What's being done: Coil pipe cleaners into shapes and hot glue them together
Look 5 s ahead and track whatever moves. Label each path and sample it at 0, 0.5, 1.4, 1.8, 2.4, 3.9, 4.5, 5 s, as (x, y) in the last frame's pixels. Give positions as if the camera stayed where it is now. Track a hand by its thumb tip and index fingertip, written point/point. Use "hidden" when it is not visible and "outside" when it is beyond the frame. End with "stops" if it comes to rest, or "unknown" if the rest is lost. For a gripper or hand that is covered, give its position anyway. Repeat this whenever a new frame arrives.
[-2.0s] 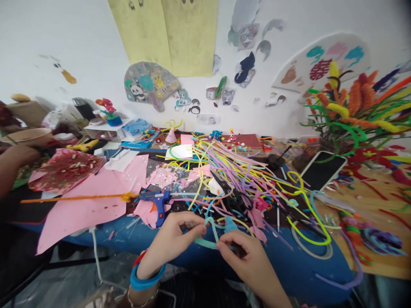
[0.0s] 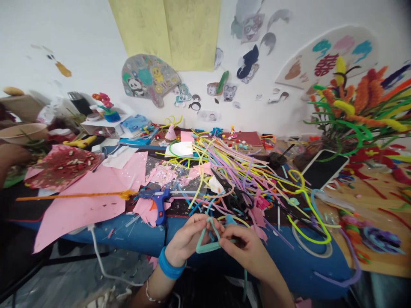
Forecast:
mint green pipe cleaner triangle: (209, 240) (216, 228) (216, 226) (217, 219) (222, 220) (215, 222) (215, 220) (223, 218)
left hand: (207, 221)/(210, 229) (209, 229)/(211, 227) (206, 235)/(211, 227) (210, 235)/(217, 231) (214, 227)/(216, 226) (213, 222)/(212, 222) (211, 228)/(205, 211) (214, 230)/(220, 226)
right hand: (219, 240)/(221, 249) (226, 233)/(226, 242) (224, 235)/(224, 242) (222, 233)/(220, 240) (220, 233)/(214, 232) (223, 229)/(222, 235) (224, 229)/(226, 236) (224, 234)/(219, 230)

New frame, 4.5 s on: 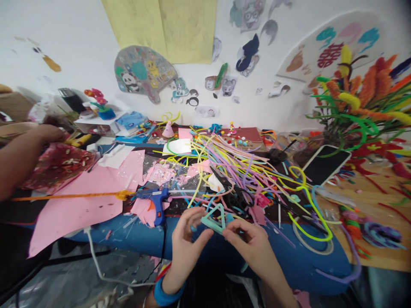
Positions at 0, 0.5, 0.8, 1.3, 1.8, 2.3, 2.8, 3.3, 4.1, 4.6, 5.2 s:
mint green pipe cleaner triangle: (215, 221) (223, 219) (225, 224) (221, 219) (222, 219) (220, 220) (214, 229) (211, 237) (211, 236) (208, 235) (210, 231)
left hand: (211, 229)/(204, 212) (214, 231)/(220, 227) (213, 226)/(217, 226) (211, 219)/(212, 218) (215, 216)/(213, 220) (213, 214)/(213, 221) (214, 219)/(216, 227) (214, 225)/(215, 230) (213, 216)/(213, 227) (213, 213)/(214, 221) (206, 210)/(213, 213)
right hand: (224, 230)/(226, 237) (225, 235)/(219, 231) (225, 233)/(221, 233) (227, 224)/(226, 227) (229, 223)/(226, 224) (226, 224)/(225, 229) (223, 232)/(220, 240) (221, 240)/(217, 248) (220, 240)/(217, 247) (218, 239)/(216, 247) (219, 234)/(216, 241)

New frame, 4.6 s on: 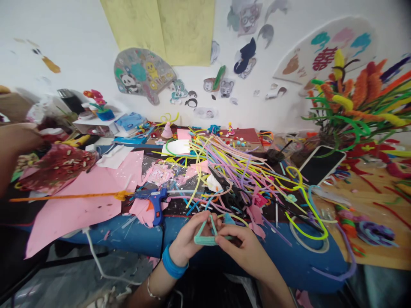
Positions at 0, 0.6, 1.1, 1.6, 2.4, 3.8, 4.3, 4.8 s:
mint green pipe cleaner triangle: (206, 234) (208, 230) (212, 222) (214, 211) (220, 217) (217, 221) (221, 215) (218, 219)
left hand: (211, 213)/(211, 220) (204, 209)/(211, 212) (209, 220)/(208, 225) (218, 236)/(221, 224) (210, 217)/(212, 216) (212, 218)/(212, 222) (213, 228)/(220, 221) (210, 220)/(213, 220)
right hand: (216, 237)/(214, 246) (217, 233)/(214, 240) (221, 225)/(217, 234) (223, 222)/(219, 227) (229, 222)/(228, 220) (222, 226)/(220, 231) (223, 224)/(219, 229) (224, 230)/(217, 229)

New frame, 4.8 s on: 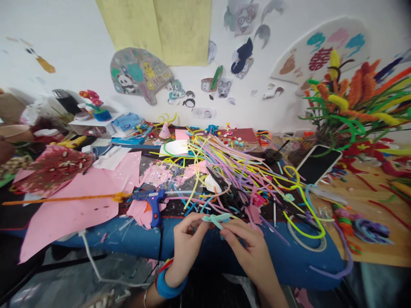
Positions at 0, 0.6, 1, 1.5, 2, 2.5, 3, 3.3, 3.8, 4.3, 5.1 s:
mint green pipe cleaner triangle: (216, 220) (216, 224) (221, 232) (214, 224) (210, 217) (211, 217) (210, 221) (216, 213) (215, 216) (214, 214) (218, 217)
left hand: (208, 221)/(211, 221) (208, 233)/(211, 228) (215, 235)/(213, 223) (209, 222)/(205, 215) (205, 217)/(205, 212) (205, 213)/(203, 215) (206, 212)/(205, 214) (213, 228)/(216, 217) (209, 215)/(213, 214) (205, 219)/(212, 210) (211, 219)/(216, 217)
right hand: (222, 231)/(215, 230) (223, 239)/(218, 242) (229, 242)/(226, 253) (232, 236)/(221, 226) (219, 226)/(218, 231) (223, 220)/(220, 223) (218, 223)/(216, 231) (221, 220)/(218, 224) (219, 223)/(215, 226) (219, 225)/(212, 225) (220, 218)/(221, 220)

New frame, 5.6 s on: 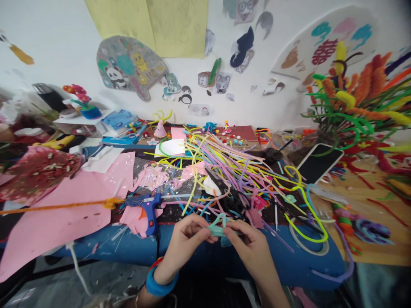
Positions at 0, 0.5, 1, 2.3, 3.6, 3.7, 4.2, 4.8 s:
mint green pipe cleaner triangle: (218, 228) (214, 226) (214, 231) (218, 228) (213, 232) (213, 232) (215, 250) (216, 255)
left hand: (210, 229)/(207, 229) (214, 226)/(215, 230) (213, 229)/(212, 237) (210, 234)/(217, 229) (206, 230)/(211, 230) (207, 234)/(211, 233) (208, 250)/(216, 246) (211, 248)/(216, 251)
right hand: (226, 228)/(222, 231) (223, 229)/(220, 235) (221, 231)/(218, 240) (216, 239)/(214, 241) (221, 230)/(221, 234) (222, 230)/(224, 233) (222, 247)/(221, 243) (221, 264)/(218, 262)

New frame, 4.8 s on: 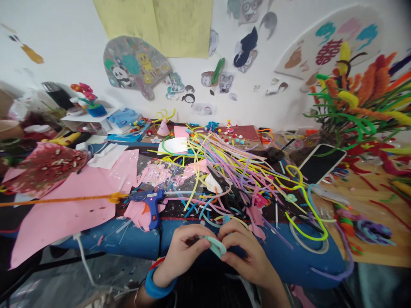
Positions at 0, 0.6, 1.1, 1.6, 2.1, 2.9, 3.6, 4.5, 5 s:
mint green pipe cleaner triangle: (216, 247) (216, 246) (217, 250) (214, 263) (206, 225) (206, 226) (157, 220) (121, 219) (122, 211)
blue hot glue gun: (150, 200) (150, 200) (150, 200) (150, 200) (150, 200) (150, 200) (150, 200) (158, 196) (174, 212)
left hand: (212, 240)/(217, 244) (211, 237)/(214, 239) (207, 253)/(216, 245) (214, 253)/(216, 240) (205, 231)/(200, 225) (204, 225)/(202, 225) (155, 226)/(157, 225) (117, 221)/(125, 217) (123, 216)/(124, 213)
right hand: (221, 255)/(218, 253) (221, 253)/(218, 255) (223, 237)/(218, 242) (221, 245)/(213, 246) (212, 230)/(210, 235) (212, 225)/(211, 227) (177, 214)/(167, 220) (151, 212)/(151, 207) (153, 223)/(155, 233)

